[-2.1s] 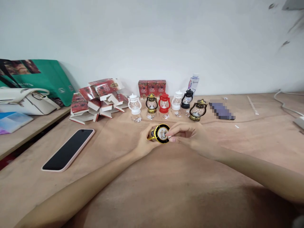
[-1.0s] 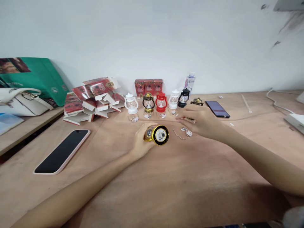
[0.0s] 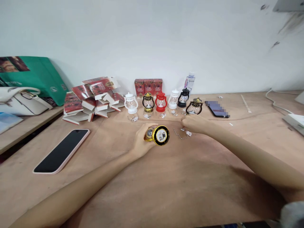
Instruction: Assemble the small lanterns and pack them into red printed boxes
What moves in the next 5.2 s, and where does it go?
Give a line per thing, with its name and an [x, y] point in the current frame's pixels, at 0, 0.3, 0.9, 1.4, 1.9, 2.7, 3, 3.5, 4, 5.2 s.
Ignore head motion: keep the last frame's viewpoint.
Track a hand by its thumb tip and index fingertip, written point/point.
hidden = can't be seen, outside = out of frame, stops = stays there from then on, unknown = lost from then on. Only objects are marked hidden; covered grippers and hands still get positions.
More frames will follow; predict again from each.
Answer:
silver button battery: hidden hidden [169, 131] [162, 139] [161, 138] [162, 138] [161, 138] [161, 138] hidden hidden
silver button battery: hidden hidden hidden hidden hidden hidden hidden [171, 130] [164, 138] hidden
right hand: [186, 125]/[186, 127] [185, 127]/[185, 127] [172, 130]/[172, 131] [166, 140]/[167, 141] unknown

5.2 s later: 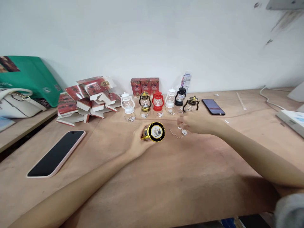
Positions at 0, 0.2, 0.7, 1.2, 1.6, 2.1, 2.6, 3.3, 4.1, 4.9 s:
shiny gold mini lantern: [152, 132] [153, 133] [153, 133] [154, 133] [155, 134] [156, 137] [157, 138] [157, 138] [157, 138] [153, 132]
small white battery cover: [184, 132] [184, 131] [180, 129] [170, 121] [167, 125] [163, 137] [163, 139] [163, 139] [163, 139] [157, 131]
left hand: [158, 139]/[154, 126] [158, 140]/[154, 128] [159, 140]/[154, 128] [159, 140]/[155, 127] [161, 141]/[155, 128] [162, 143]/[159, 131] [161, 144]/[159, 132] [161, 143]/[159, 132] [161, 143]/[159, 131] [157, 140]/[155, 128]
right hand: [185, 126]/[181, 127] [189, 131]/[184, 132] [182, 133]/[181, 131] [170, 125]/[168, 127] [168, 128]/[166, 130] [166, 137]/[164, 138] [165, 137]/[162, 141] [164, 137]/[163, 141] [162, 139]/[161, 132] [181, 122]/[177, 125]

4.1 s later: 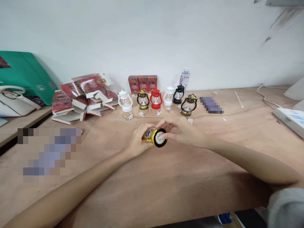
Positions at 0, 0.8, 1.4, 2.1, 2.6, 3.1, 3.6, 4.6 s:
shiny gold mini lantern: [154, 136] [151, 131] stops
small white battery cover: [160, 137] [155, 129] stops
left hand: [159, 141]/[156, 130] [155, 138]/[152, 126] [155, 139]/[153, 126] [156, 139]/[154, 127] [156, 139]/[154, 127] [156, 138]/[153, 126] stops
right hand: [159, 138]/[158, 130] [179, 120]/[175, 123] [179, 125]/[178, 126] [166, 123]/[165, 123] [164, 132]/[163, 133] [163, 132]/[163, 134] [164, 131]/[163, 134] [174, 131]/[174, 133]

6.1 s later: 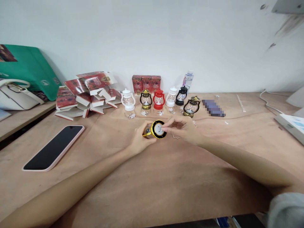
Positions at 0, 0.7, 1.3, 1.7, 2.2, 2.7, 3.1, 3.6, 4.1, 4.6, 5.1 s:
shiny gold mini lantern: [154, 130] [155, 131] [154, 130] [154, 130] [152, 127] [152, 120] [151, 127] [154, 131] [153, 138] [152, 143] [153, 143]
thin wire lantern handle: [176, 136] [176, 136] [176, 136] [176, 136] [176, 136] [176, 136] [175, 133] [174, 130] [177, 122] [166, 123] [166, 123]
small white battery cover: [158, 129] [159, 130] [158, 128] [158, 129] [156, 123] hidden hidden hidden hidden hidden hidden
left hand: [157, 138]/[156, 126] [157, 138]/[156, 126] [156, 138]/[155, 126] [156, 138]/[155, 126] [157, 134]/[151, 123] [154, 129]/[145, 122] [152, 128]/[152, 124] [157, 132]/[157, 125] [154, 136]/[157, 134] [154, 137]/[158, 134] [154, 135]/[160, 132]
right hand: [163, 131]/[164, 130] [162, 131]/[164, 132] [167, 133]/[162, 134] [168, 132]/[161, 134] [163, 134]/[160, 132] [168, 120]/[169, 122] [163, 137]/[163, 138] [179, 137]/[177, 139] [183, 114]/[183, 115] [172, 118]/[175, 123] [171, 118]/[174, 122]

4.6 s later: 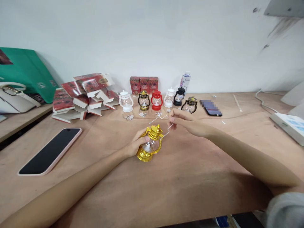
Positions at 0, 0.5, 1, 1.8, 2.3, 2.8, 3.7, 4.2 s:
shiny gold mini lantern: [150, 144] [150, 144] [150, 144] [151, 144] [150, 144] [151, 145] [154, 147] [156, 147]
thin wire lantern handle: [163, 124] [163, 124] [163, 124] [164, 125] [164, 124] [165, 124] [166, 129] [168, 130]
left hand: [151, 138]/[156, 135] [152, 136]/[158, 133] [151, 136]/[158, 132] [151, 136]/[158, 133] [151, 136]/[157, 133] [154, 137]/[157, 135] [158, 141]/[161, 139] [160, 143]/[162, 140]
right hand: [169, 119]/[172, 124] [168, 119]/[172, 123] [169, 120]/[172, 123] [169, 121]/[172, 124] [168, 119]/[172, 122] [168, 119]/[171, 122] [166, 120]/[166, 125] [165, 123]/[167, 128]

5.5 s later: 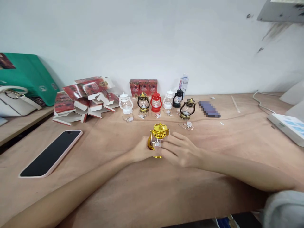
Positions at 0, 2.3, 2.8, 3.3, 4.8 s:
shiny gold mini lantern: [158, 140] [177, 118] [177, 118] [177, 118] hidden
red printed box with white flaps: hidden [153, 138] [159, 147] [160, 134] [148, 128]
left hand: [165, 153]/[163, 146] [148, 150]/[141, 127] [144, 146]/[142, 130] [157, 161]/[144, 107] [155, 133]/[159, 110]

